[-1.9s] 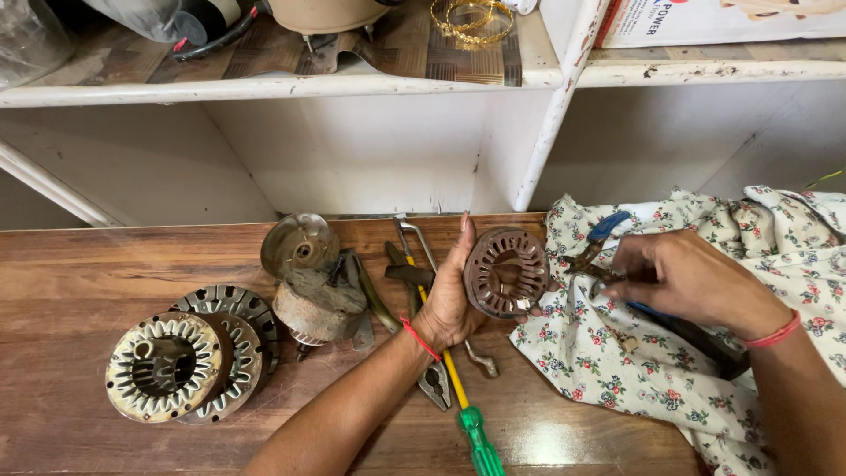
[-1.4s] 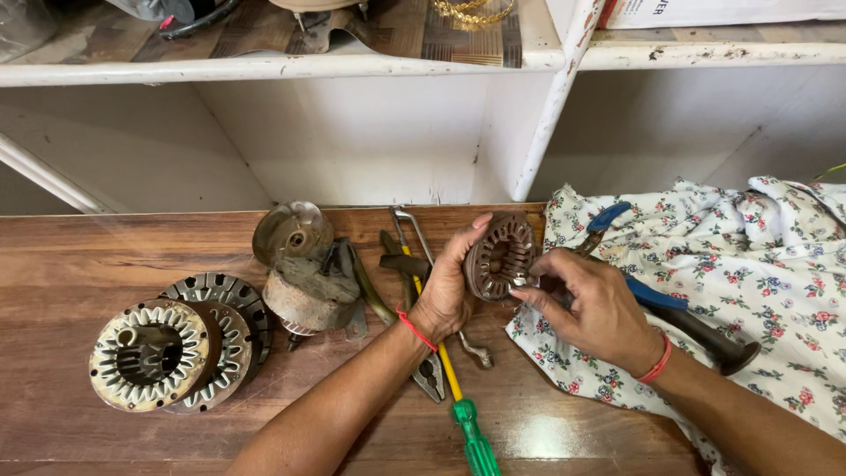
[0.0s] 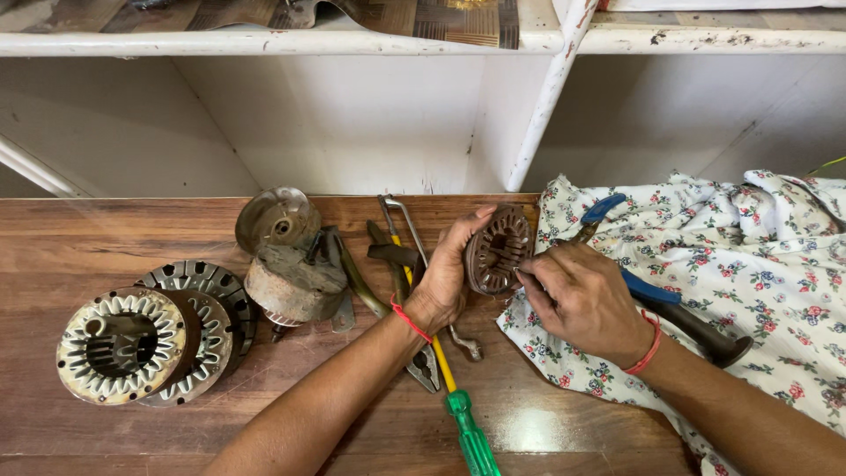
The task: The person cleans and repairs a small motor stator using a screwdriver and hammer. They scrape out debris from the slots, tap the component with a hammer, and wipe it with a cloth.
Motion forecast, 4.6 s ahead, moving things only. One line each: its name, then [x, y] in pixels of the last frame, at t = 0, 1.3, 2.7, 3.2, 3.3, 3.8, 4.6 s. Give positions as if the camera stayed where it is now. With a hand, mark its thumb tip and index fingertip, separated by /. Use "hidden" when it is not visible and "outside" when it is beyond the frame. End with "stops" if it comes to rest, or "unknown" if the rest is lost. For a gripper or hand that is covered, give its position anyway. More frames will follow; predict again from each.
right hand: [526, 283]/[532, 272] [525, 284]/[533, 272] [536, 275]/[542, 268] [532, 273]/[536, 263] [518, 289]/[525, 276] [521, 280]/[524, 271] [538, 260]/[541, 249]

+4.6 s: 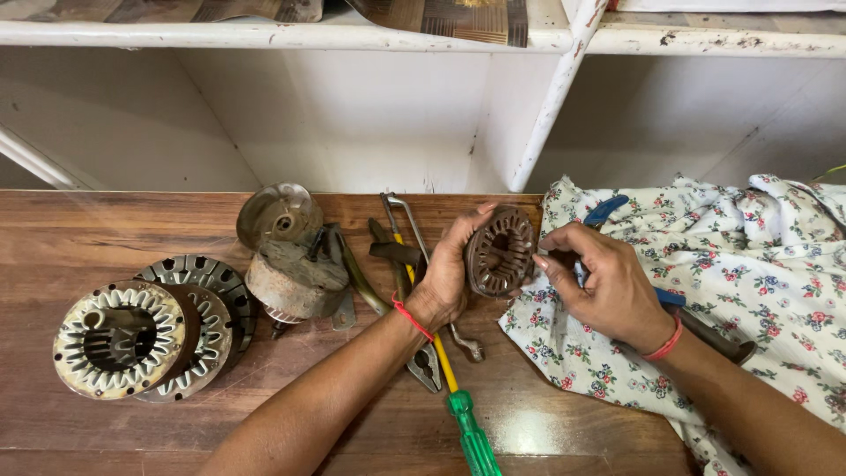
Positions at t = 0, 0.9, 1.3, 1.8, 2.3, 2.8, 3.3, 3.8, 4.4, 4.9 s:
small rusty motor stator: [501, 251] [503, 256] [501, 258] [506, 264] [528, 275] [523, 276] [528, 264] [520, 258] [519, 258] [496, 230]
left hand: [477, 212]/[510, 210] [480, 214]/[515, 209] [486, 225]/[514, 225] [491, 220]/[517, 212] [497, 204]/[516, 200] [473, 203]/[475, 181] [540, 306]/[514, 201] [516, 248]/[512, 223] [512, 271]/[509, 220] [476, 231]/[476, 200]
right hand: [540, 261]/[544, 250] [539, 272]/[536, 254] [549, 257]/[547, 235] [545, 273]/[550, 224] [514, 332]/[536, 225] [506, 328]/[531, 225] [517, 324]/[555, 209] [534, 297]/[559, 187] [557, 258]/[556, 212] [515, 329]/[511, 300]

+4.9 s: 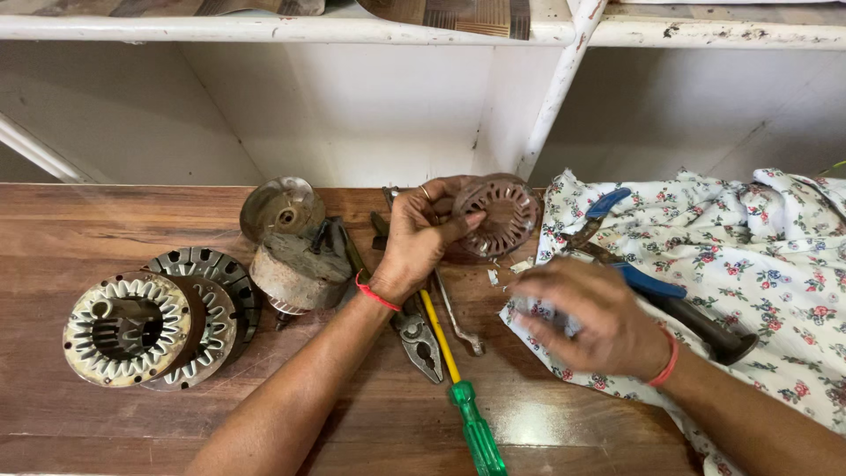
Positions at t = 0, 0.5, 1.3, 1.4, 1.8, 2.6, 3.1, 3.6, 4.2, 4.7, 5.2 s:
small rusty motor stator: [496, 217] [516, 230] [508, 218] [504, 220] [502, 221] [502, 245] [497, 244] [497, 247] [498, 248] [497, 246] [506, 246]
yellow screwdriver with green handle: [444, 348] [472, 365] [529, 334] [575, 335] [676, 284] [733, 247] [727, 246] [722, 255] [715, 260] [716, 252] [730, 263]
left hand: [476, 218]/[476, 187] [505, 232]/[500, 196] [494, 224]/[490, 202] [490, 224]/[487, 198] [489, 225]/[484, 193] [495, 215]/[491, 201] [490, 218]/[489, 201] [495, 216]/[488, 199] [494, 218]/[492, 205] [499, 219]/[495, 193] [511, 253]/[487, 212]
right hand: [514, 315]/[510, 287] [505, 406]/[465, 397] [538, 354]/[531, 324] [596, 360]/[572, 322] [679, 297]/[688, 277] [618, 245]/[589, 229] [607, 259]/[585, 243] [605, 258]/[582, 248] [590, 254]/[573, 245] [588, 258]/[575, 247] [607, 249]/[588, 230]

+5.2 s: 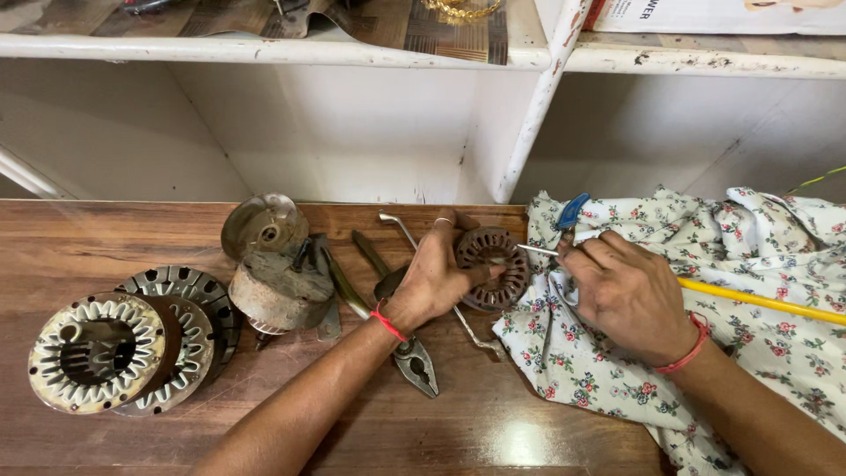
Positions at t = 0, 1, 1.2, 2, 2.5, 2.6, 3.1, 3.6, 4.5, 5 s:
yellow screwdriver with green handle: [701, 287] [694, 281] [694, 281] [688, 289] [688, 286] [688, 296] [682, 312] [687, 304] [693, 311] [694, 307]
left hand: [495, 276]/[472, 234] [484, 242]/[477, 224] [484, 243]/[477, 224] [480, 246]/[486, 229] [505, 255]/[477, 201] [499, 259]/[465, 196] [491, 237]/[474, 207] [486, 236]/[480, 218] [493, 249]/[478, 229] [498, 247]/[483, 226]
right hand: [587, 272]/[568, 253] [585, 280]/[562, 266] [585, 279]/[563, 265] [569, 280]/[557, 269] [572, 296]/[555, 273] [570, 296]/[553, 272] [572, 298]/[553, 270] [575, 294]/[561, 278] [579, 296]/[570, 281] [587, 294]/[577, 291]

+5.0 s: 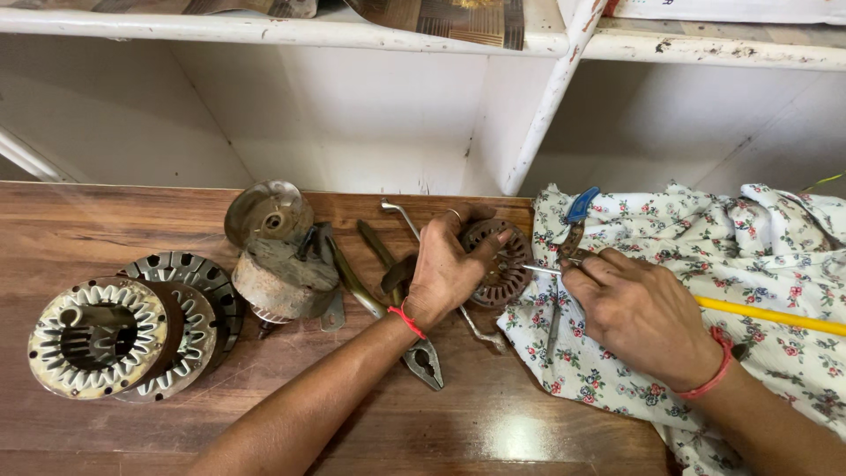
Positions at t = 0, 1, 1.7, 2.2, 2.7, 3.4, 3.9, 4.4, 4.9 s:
yellow screwdriver with green handle: [707, 303] [714, 306] [714, 301] [713, 301] [716, 314] [723, 319] [705, 311] stops
left hand: [505, 237]/[490, 215] [499, 238]/[489, 208] [496, 223]/[492, 212] [497, 223]/[493, 220] [514, 241]/[495, 212] [488, 237]/[490, 206] stops
right hand: [596, 287]/[585, 283] [585, 300]/[570, 276] [592, 277]/[576, 253] [591, 281]/[580, 266] [584, 300]/[574, 273] [606, 276]/[586, 265] [589, 291]/[573, 268] [589, 291]/[579, 277] [590, 286]/[579, 270]

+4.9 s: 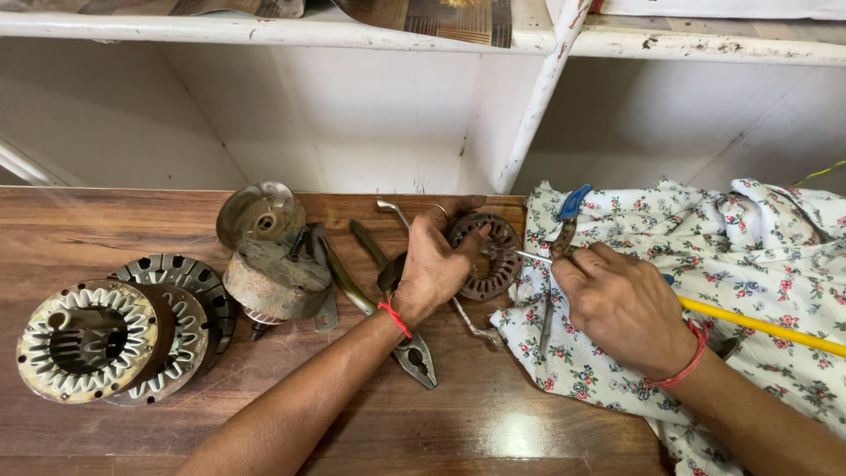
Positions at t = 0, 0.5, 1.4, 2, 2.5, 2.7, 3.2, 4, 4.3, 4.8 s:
small rusty motor stator: [484, 255] [485, 256] [485, 257] [500, 255] [495, 248] [495, 248] [496, 249] [501, 256] [491, 248] [494, 246]
yellow screwdriver with green handle: [698, 307] [697, 306] [696, 308] [705, 312] [711, 303] [707, 304] [705, 298] [705, 328] [717, 321] [702, 307]
left hand: [482, 236]/[480, 206] [481, 236]/[477, 205] [480, 237]/[478, 205] [504, 250]/[495, 208] [496, 236]/[489, 206] [498, 236]/[491, 208] [500, 239]/[491, 208] [503, 237]/[489, 219] stops
right hand: [583, 285]/[572, 269] [583, 288]/[570, 272] [582, 293]/[570, 274] [573, 297]/[564, 275] [594, 286]/[583, 281] [589, 288]/[583, 284] [590, 289]/[582, 284] [573, 288]/[562, 282] [595, 288]/[584, 275] [584, 282]/[576, 279]

